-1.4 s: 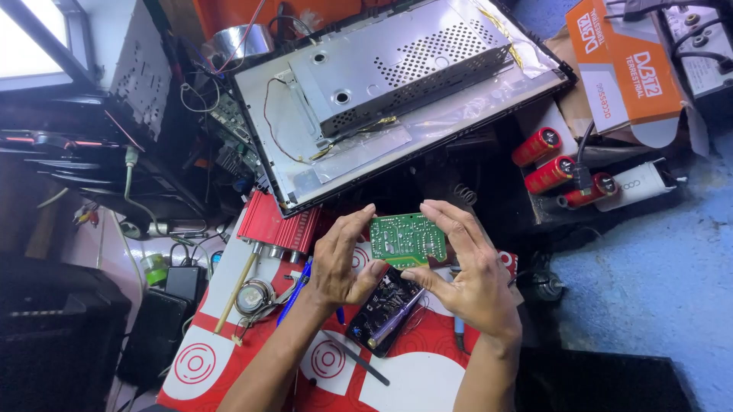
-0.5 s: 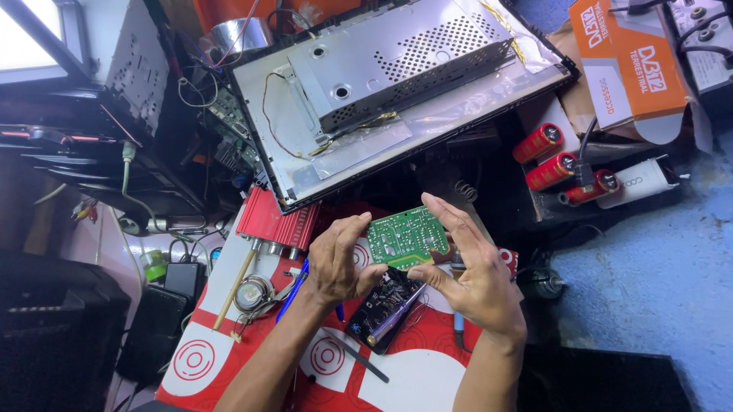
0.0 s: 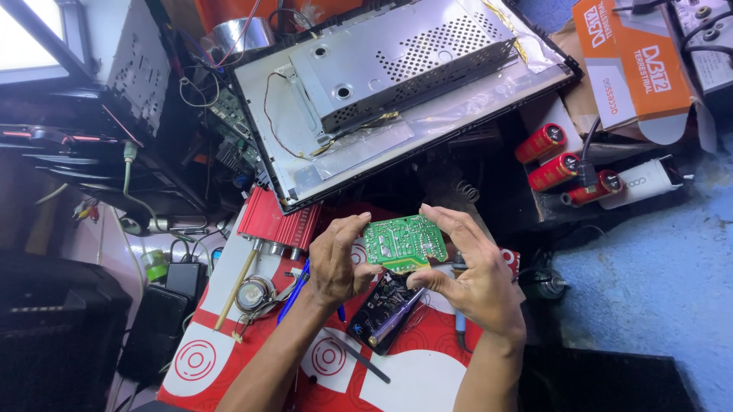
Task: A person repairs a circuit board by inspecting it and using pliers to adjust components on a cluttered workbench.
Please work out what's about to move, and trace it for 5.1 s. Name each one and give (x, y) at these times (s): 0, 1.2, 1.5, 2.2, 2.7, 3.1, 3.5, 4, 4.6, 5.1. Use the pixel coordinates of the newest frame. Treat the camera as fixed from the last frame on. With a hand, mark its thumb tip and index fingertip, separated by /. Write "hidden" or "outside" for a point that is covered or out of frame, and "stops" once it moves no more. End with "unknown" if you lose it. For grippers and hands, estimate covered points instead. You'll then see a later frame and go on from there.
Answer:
green circuit board with yellow transformer: (404, 243) (397, 227) (402, 247) (405, 256) (396, 253) (398, 260) (396, 260) (395, 255) (397, 267) (392, 273)
left hand: (376, 273)/(368, 215) (397, 258)/(375, 226) (388, 268)/(381, 228) (387, 276)/(384, 232) (362, 263)/(378, 225) (368, 265)/(381, 229) (364, 266)/(377, 233) (375, 279)/(377, 226) (366, 283)/(380, 237) (357, 288)/(374, 244)
right hand: (407, 281)/(423, 206) (381, 282)/(414, 201) (392, 303)/(416, 202) (398, 305)/(402, 219) (385, 304)/(394, 216) (391, 308)/(392, 218) (390, 308)/(388, 220) (383, 308)/(394, 215) (389, 321)/(389, 221) (390, 329)/(380, 234)

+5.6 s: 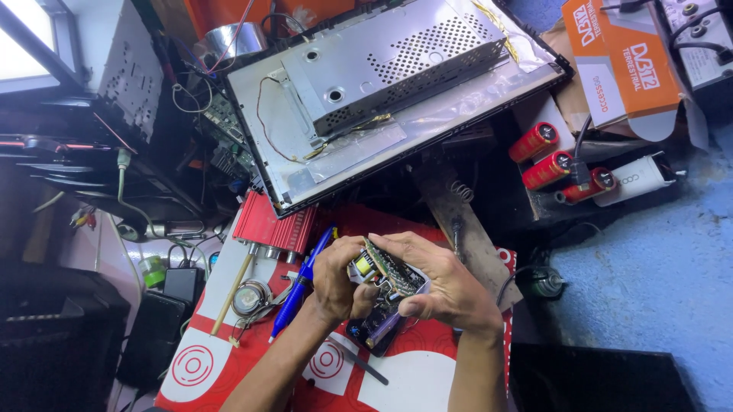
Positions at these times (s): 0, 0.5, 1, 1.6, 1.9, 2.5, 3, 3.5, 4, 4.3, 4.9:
green circuit board with yellow transformer: (387, 270) (385, 268) (389, 238) (369, 245) (365, 247) (365, 248) (366, 244) (397, 253) (389, 262) (393, 268) (395, 271)
left hand: (373, 293)/(366, 249) (358, 284)/(374, 241) (379, 257)/(372, 202) (316, 223)/(367, 205) (311, 223)/(366, 216) (309, 224)/(362, 223) (306, 228)/(370, 213) (400, 274)/(376, 222) (401, 291)/(352, 213) (404, 296)/(376, 221) (402, 301)/(375, 220)
right hand: (401, 314)/(373, 237) (384, 328)/(380, 219) (371, 266)/(400, 196) (355, 286)/(383, 205) (352, 287)/(378, 208) (350, 290)/(377, 209) (352, 286)/(378, 204) (425, 318)/(374, 212) (461, 278)/(358, 225) (416, 267)/(372, 239) (420, 270)/(372, 245)

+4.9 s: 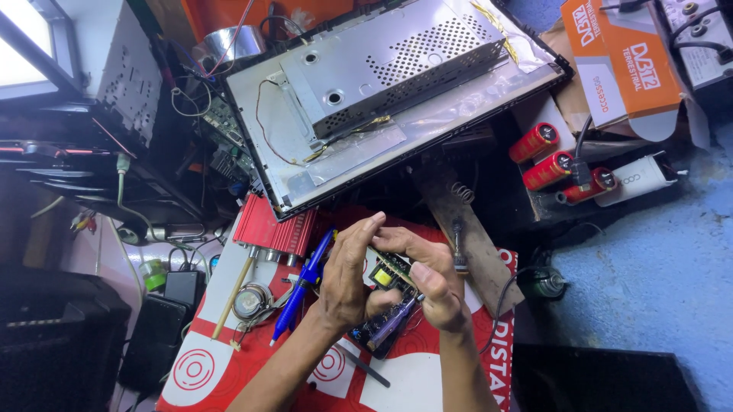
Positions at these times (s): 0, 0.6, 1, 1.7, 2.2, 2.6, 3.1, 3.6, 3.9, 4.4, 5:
green circuit board with yellow transformer: (393, 272) (397, 268) (400, 265) (409, 267) (405, 264) (416, 249) (417, 259) (387, 270) (391, 278) (397, 275) (438, 249)
purple tester screwdriver: (393, 324) (393, 324) (393, 324) (393, 324) (393, 324) (393, 324) (393, 324) (393, 324) (393, 324) (393, 324) (376, 242)
left hand: (400, 302)/(372, 221) (399, 298)/(374, 253) (387, 289)/(382, 244) (382, 283)/(386, 246) (373, 284)/(380, 240) (360, 228)/(362, 229) (284, 281)/(285, 279) (282, 340)/(281, 337) (286, 364)/(285, 359) (376, 343)/(367, 339) (354, 279)/(356, 247)
right hand: (418, 271)/(370, 247) (431, 271)/(370, 234) (425, 280)/(380, 224) (457, 285)/(393, 229) (391, 303)/(396, 220) (439, 271)/(400, 208) (451, 270)/(398, 222) (409, 280)/(371, 244) (425, 292)/(376, 250) (427, 281)/(380, 244) (425, 309)/(433, 208)

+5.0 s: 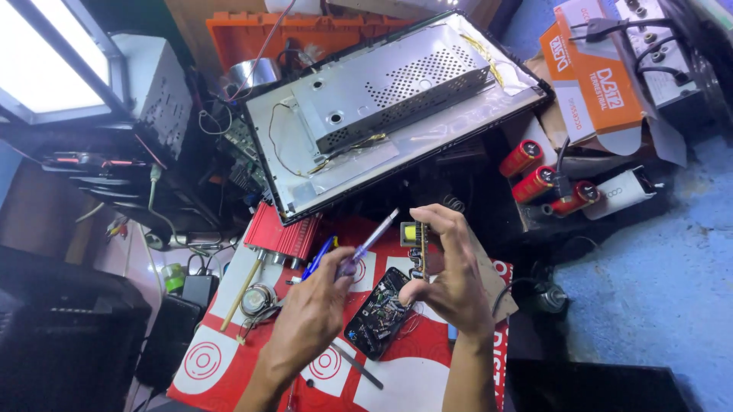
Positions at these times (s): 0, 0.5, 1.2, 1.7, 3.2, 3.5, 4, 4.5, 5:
green circuit board with yellow transformer: (418, 248) (457, 241) (453, 228) (464, 242) (467, 249) (473, 251) (470, 243) (483, 241) (473, 239)
purple tester screwdriver: (366, 245) (409, 236) (439, 277) (447, 261) (444, 260) (443, 261) (426, 255) (452, 257) (442, 252)
left hand: (348, 281)/(351, 252) (374, 258)/(389, 242) (429, 256)/(424, 228) (451, 288)/(422, 256) (412, 278)/(427, 251) (423, 274)/(435, 247) (405, 262)/(433, 237) (416, 268)/(442, 243) (425, 265)/(430, 241)
right hand: (403, 301)/(416, 213) (404, 278)/(479, 209) (422, 256)/(488, 213) (515, 236)/(493, 220) (513, 234)/(487, 231) (520, 241)/(492, 240) (436, 258)/(478, 226) (484, 268)/(507, 215) (444, 260)/(491, 229)

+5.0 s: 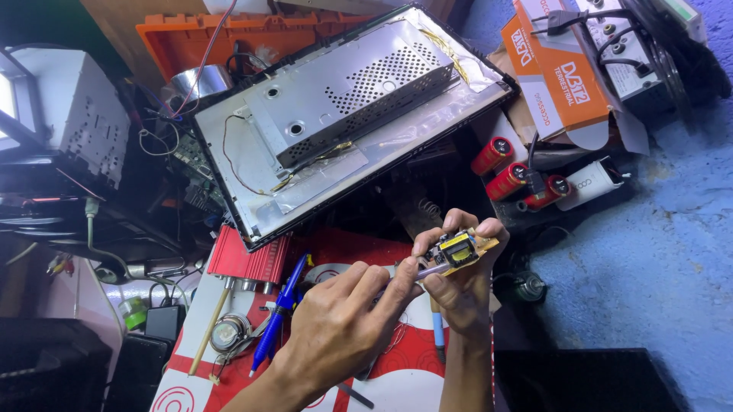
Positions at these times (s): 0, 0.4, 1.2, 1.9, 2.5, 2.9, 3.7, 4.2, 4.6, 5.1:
green circuit board with yellow transformer: (457, 252) (457, 260) (454, 255) (450, 239) (427, 251) (429, 254) (412, 267) (420, 273) stops
purple tester screwdriver: (426, 272) (423, 281) (424, 276) (384, 247) (365, 232) (360, 235) (353, 238) (363, 266) (359, 256) (367, 251)
left hand: (409, 284)/(412, 259) (407, 292)/(410, 266) (401, 287)/(417, 257) (381, 266)/(370, 253) (403, 264)/(407, 246) (402, 264)/(404, 243) (400, 272)/(405, 242) (410, 286)/(409, 248) (404, 279)/(410, 241) (403, 273)/(412, 238)
right hand: (428, 277)/(474, 239) (442, 291)/(465, 242) (437, 286)/(466, 244) (415, 266)/(478, 205) (397, 277)/(451, 196) (398, 276)/(433, 219) (402, 334)/(413, 213) (428, 348)/(411, 221) (416, 344)/(419, 216) (398, 339)/(430, 213)

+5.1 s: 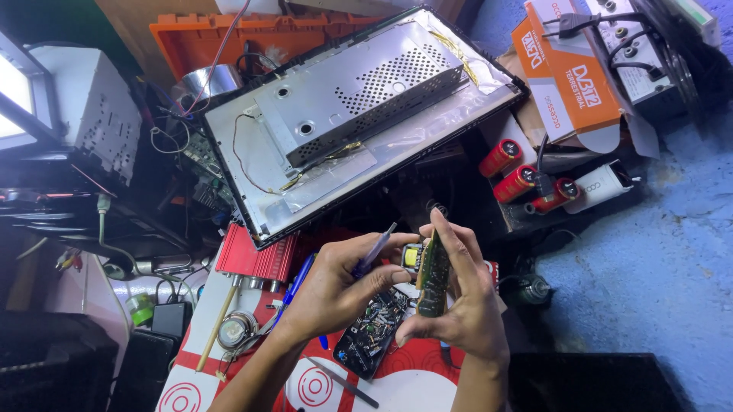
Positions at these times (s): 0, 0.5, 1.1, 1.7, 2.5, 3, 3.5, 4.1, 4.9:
green circuit board with yellow transformer: (428, 271) (442, 269) (457, 272) (447, 263) (460, 259) (469, 263) (473, 260) (455, 268) (444, 272)
purple tester screwdriver: (373, 252) (375, 245) (378, 264) (379, 271) (390, 272) (404, 274) (394, 260) (367, 267) (350, 295)
left hand: (409, 274)/(418, 239) (409, 268)/(420, 245) (427, 287)/(423, 265) (428, 283)/(411, 264) (430, 280)/(421, 265) (436, 286)/(431, 256) (421, 280)/(406, 257) (354, 285)/(355, 280) (332, 315)/(315, 307)
right hand: (403, 340)/(437, 214) (439, 328)/(462, 225) (495, 321)/(437, 241) (510, 290)/(427, 228) (499, 292)/(466, 201) (489, 294)/(474, 200) (510, 273)/(478, 197) (494, 265)/(442, 210) (478, 269)/(431, 212)

